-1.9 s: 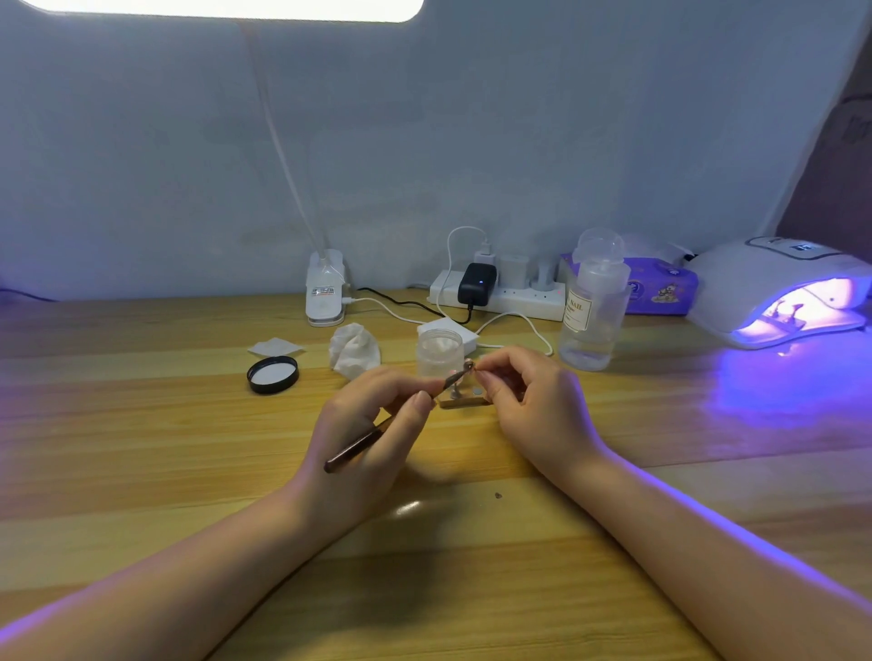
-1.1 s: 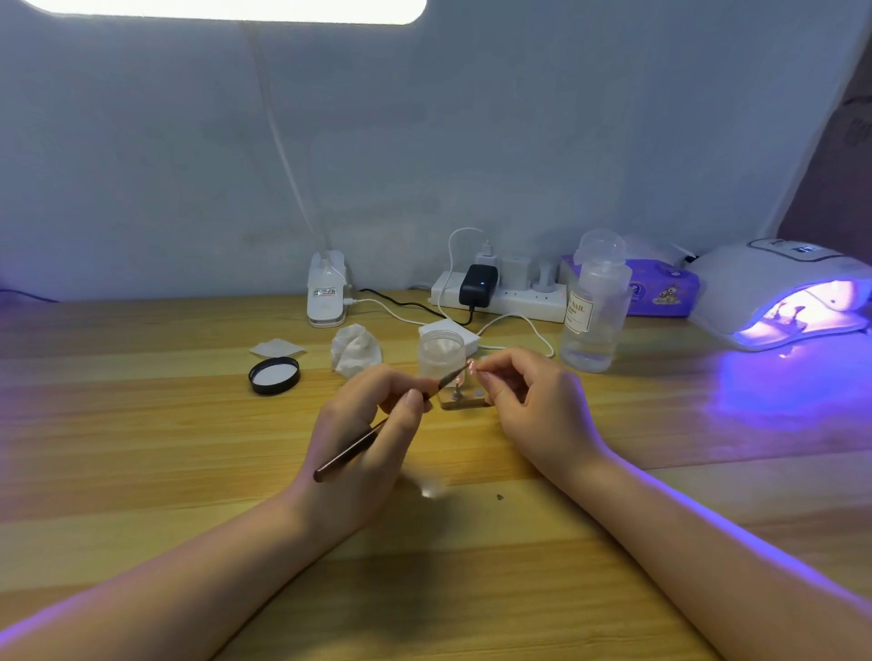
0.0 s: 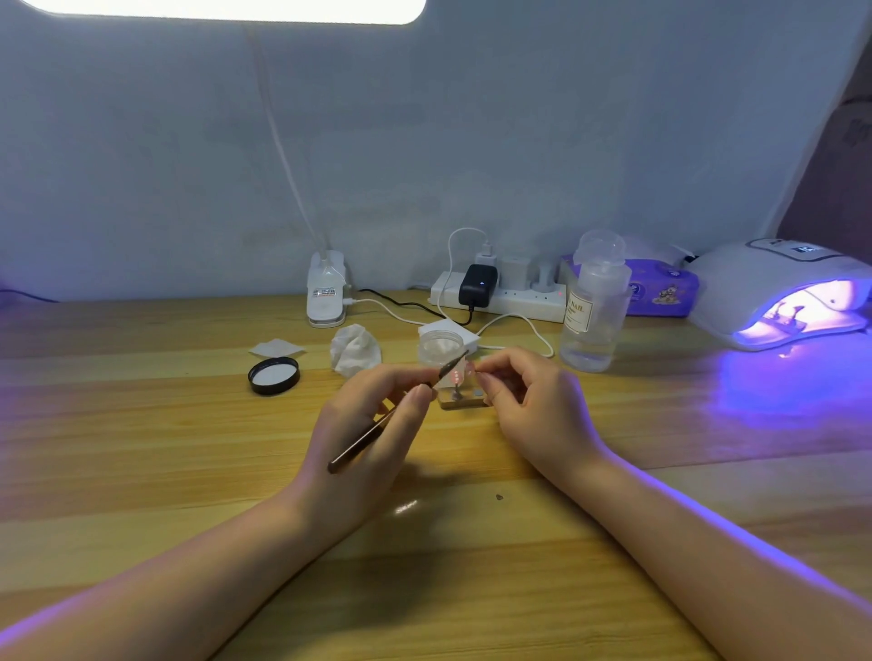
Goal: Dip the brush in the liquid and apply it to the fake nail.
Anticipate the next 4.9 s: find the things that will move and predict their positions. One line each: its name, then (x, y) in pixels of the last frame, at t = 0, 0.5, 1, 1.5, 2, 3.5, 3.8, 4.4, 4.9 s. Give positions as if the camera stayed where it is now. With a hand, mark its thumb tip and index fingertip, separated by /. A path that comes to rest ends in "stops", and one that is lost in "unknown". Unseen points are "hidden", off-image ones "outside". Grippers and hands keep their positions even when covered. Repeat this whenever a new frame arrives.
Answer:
brown nail art brush: (396, 413) (396, 410) (399, 410) (386, 409) (389, 409) (393, 408) (390, 403) (359, 315) (424, 298)
pink fake nail on metal holder: (471, 367) (473, 365) (474, 364) (478, 370) (480, 379) (461, 384) stops
pink fake nail on metal holder: hidden hidden hidden hidden (497, 373) (473, 384) stops
left hand: (425, 389)/(448, 370) (425, 386)/(447, 369) (428, 387)/(450, 371) (410, 380)/(433, 368) (415, 386)/(437, 372) (418, 387)/(437, 374) (414, 382)/(434, 370) (392, 303)/(398, 317) (446, 297)/(440, 314)
right hand: (483, 374)/(475, 367) (483, 374)/(475, 367) (481, 375)/(475, 367) (474, 376)/(475, 379) (477, 386)/(476, 395) (473, 378)/(472, 385) (476, 393)/(473, 391) stops

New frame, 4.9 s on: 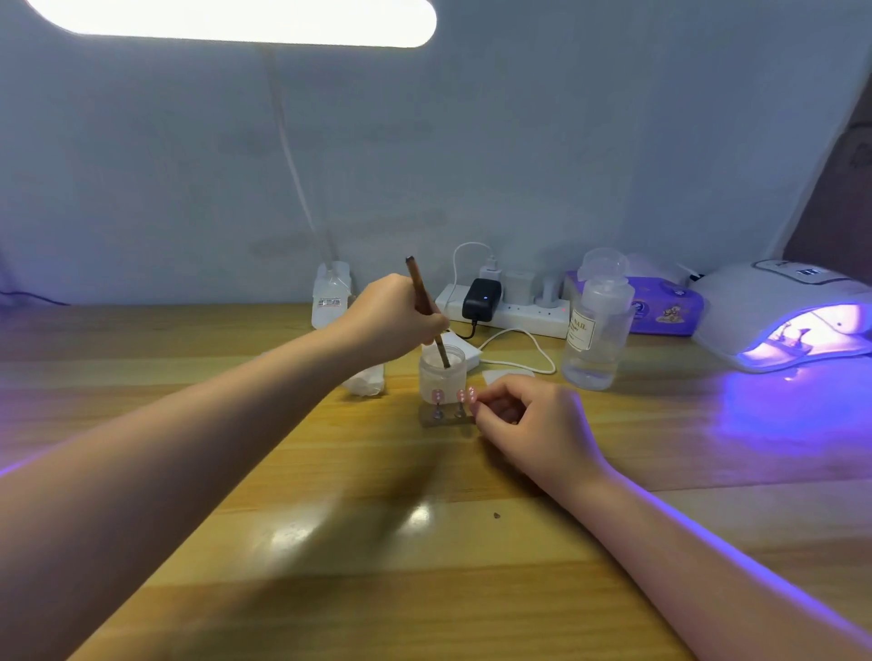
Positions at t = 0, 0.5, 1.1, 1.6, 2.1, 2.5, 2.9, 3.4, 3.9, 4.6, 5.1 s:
brown nail art brush: (428, 312) (429, 312) (414, 298) (402, 312) (400, 315) (394, 405) (396, 426) (403, 428) (403, 429) (403, 426) (400, 423)
left hand: (449, 312)/(443, 328) (448, 311)/(442, 325) (427, 291)/(427, 312) (414, 315)/(421, 326) (415, 307)/(420, 321) (440, 385)/(434, 386) (429, 402)/(447, 396) (441, 406)/(452, 398) (441, 408)/(454, 401) (442, 403)/(455, 394) (434, 402)/(446, 392)
right hand: (473, 407)/(472, 408) (473, 405)/(470, 404) (473, 404)/(472, 408) (476, 407)/(470, 407) (473, 404)/(471, 406) (473, 398)/(471, 399) (477, 398)/(475, 395) (477, 399)/(473, 391) stops

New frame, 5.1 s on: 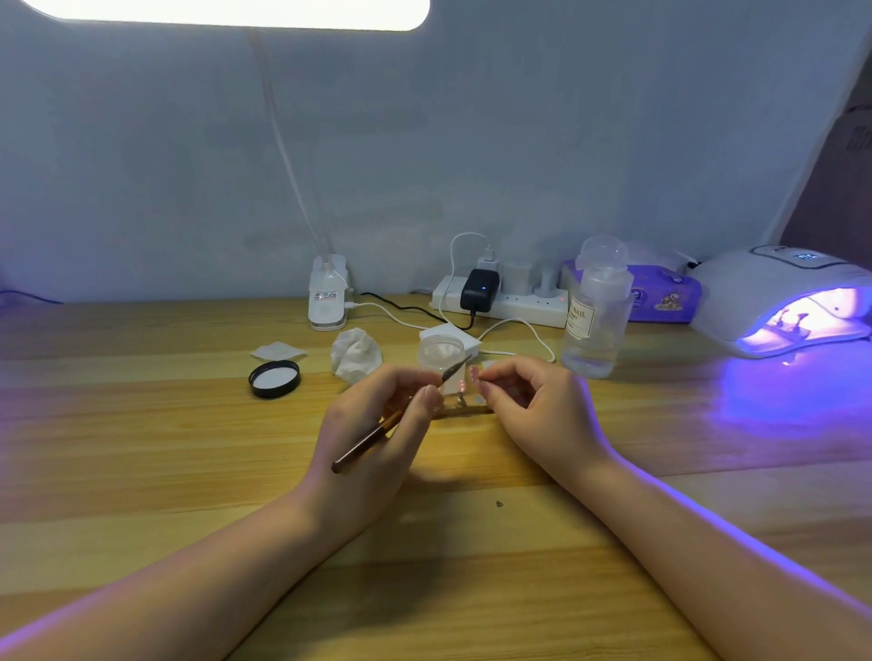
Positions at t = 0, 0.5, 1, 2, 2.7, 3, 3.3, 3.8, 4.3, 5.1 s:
left hand: (435, 391)/(446, 382) (428, 394)/(444, 394) (438, 395)/(450, 395) (430, 390)/(448, 393) (439, 402)/(455, 390) (429, 389)/(446, 383) (441, 393)/(454, 384) (431, 396)/(449, 392) (421, 398)/(442, 399) (429, 387)/(446, 376)

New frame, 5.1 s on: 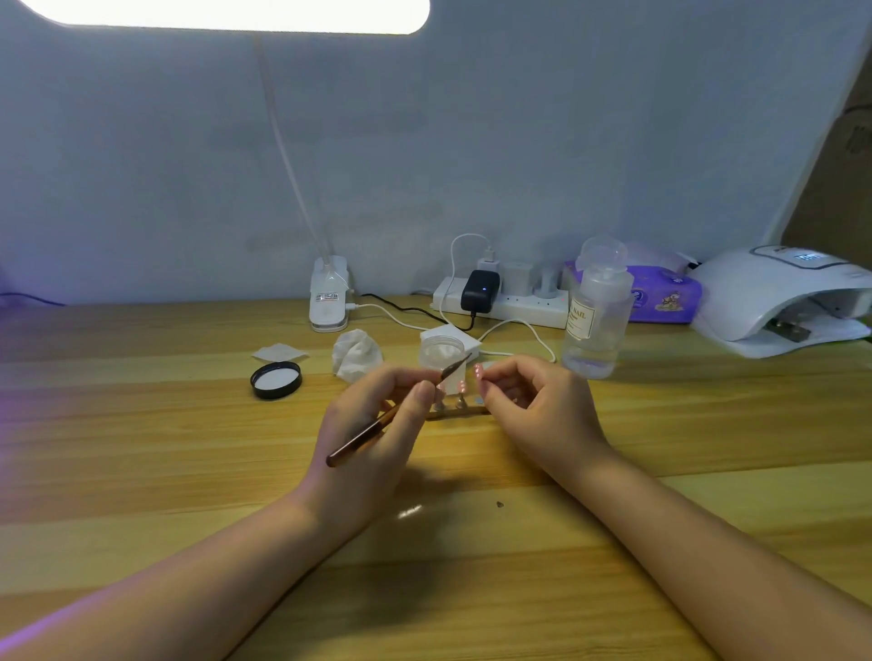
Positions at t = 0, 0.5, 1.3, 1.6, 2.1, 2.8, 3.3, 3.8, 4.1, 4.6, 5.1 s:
left hand: (430, 387)/(446, 377) (430, 388)/(447, 379) (435, 396)/(451, 393) (432, 386)/(445, 376) (426, 386)/(440, 377) (442, 404)/(456, 393) (432, 397)/(451, 398) (411, 377)/(429, 373) (415, 379)/(433, 374) stops
right hand: (479, 385)/(475, 374) (478, 384)/(473, 374) (481, 384)/(474, 374) (477, 386)/(471, 375) (481, 384)/(474, 375) (484, 383)/(477, 374) (484, 380)/(479, 372) (476, 384)/(480, 392) (477, 388)/(479, 393) (482, 389)/(477, 397) (486, 389)/(497, 402)

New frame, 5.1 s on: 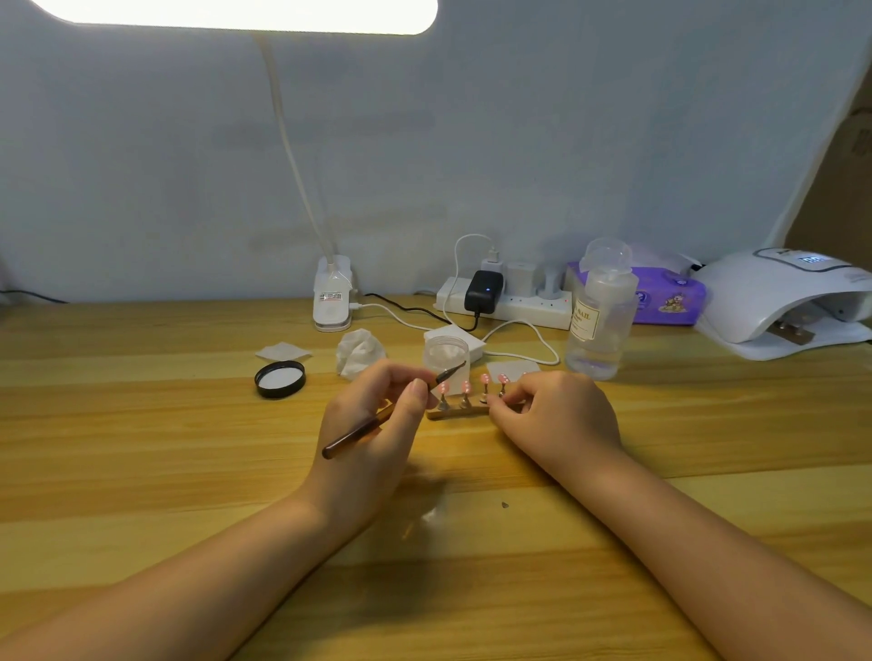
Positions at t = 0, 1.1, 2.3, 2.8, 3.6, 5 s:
pink fake nail on metal holder: (503, 382) (503, 382) (495, 383) (495, 376) (482, 373) (479, 375)
right hand: (490, 390)/(501, 402) (483, 382)/(514, 403) (486, 382)/(491, 396) (491, 381)/(488, 382) (486, 382)/(481, 375) (484, 384)/(479, 377)

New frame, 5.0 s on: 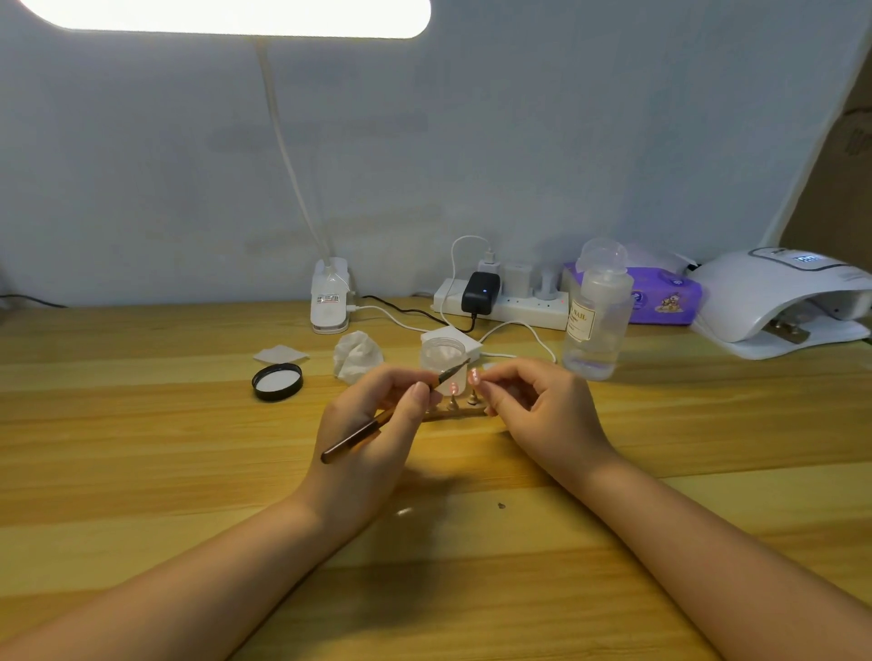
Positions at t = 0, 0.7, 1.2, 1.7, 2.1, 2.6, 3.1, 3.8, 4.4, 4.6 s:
brown nail art brush: (395, 410) (394, 414) (395, 417) (366, 323) (420, 307) (420, 303) (403, 313) (398, 392) (413, 413) (411, 417)
left hand: (424, 392)/(440, 382) (423, 395)/(443, 393) (430, 395)/(448, 391) (401, 315)/(409, 319) (438, 311)/(436, 323) (438, 306)/(436, 320) (424, 313)/(424, 323) (437, 371)/(433, 372) (449, 391)/(462, 378) (451, 397)/(458, 395)

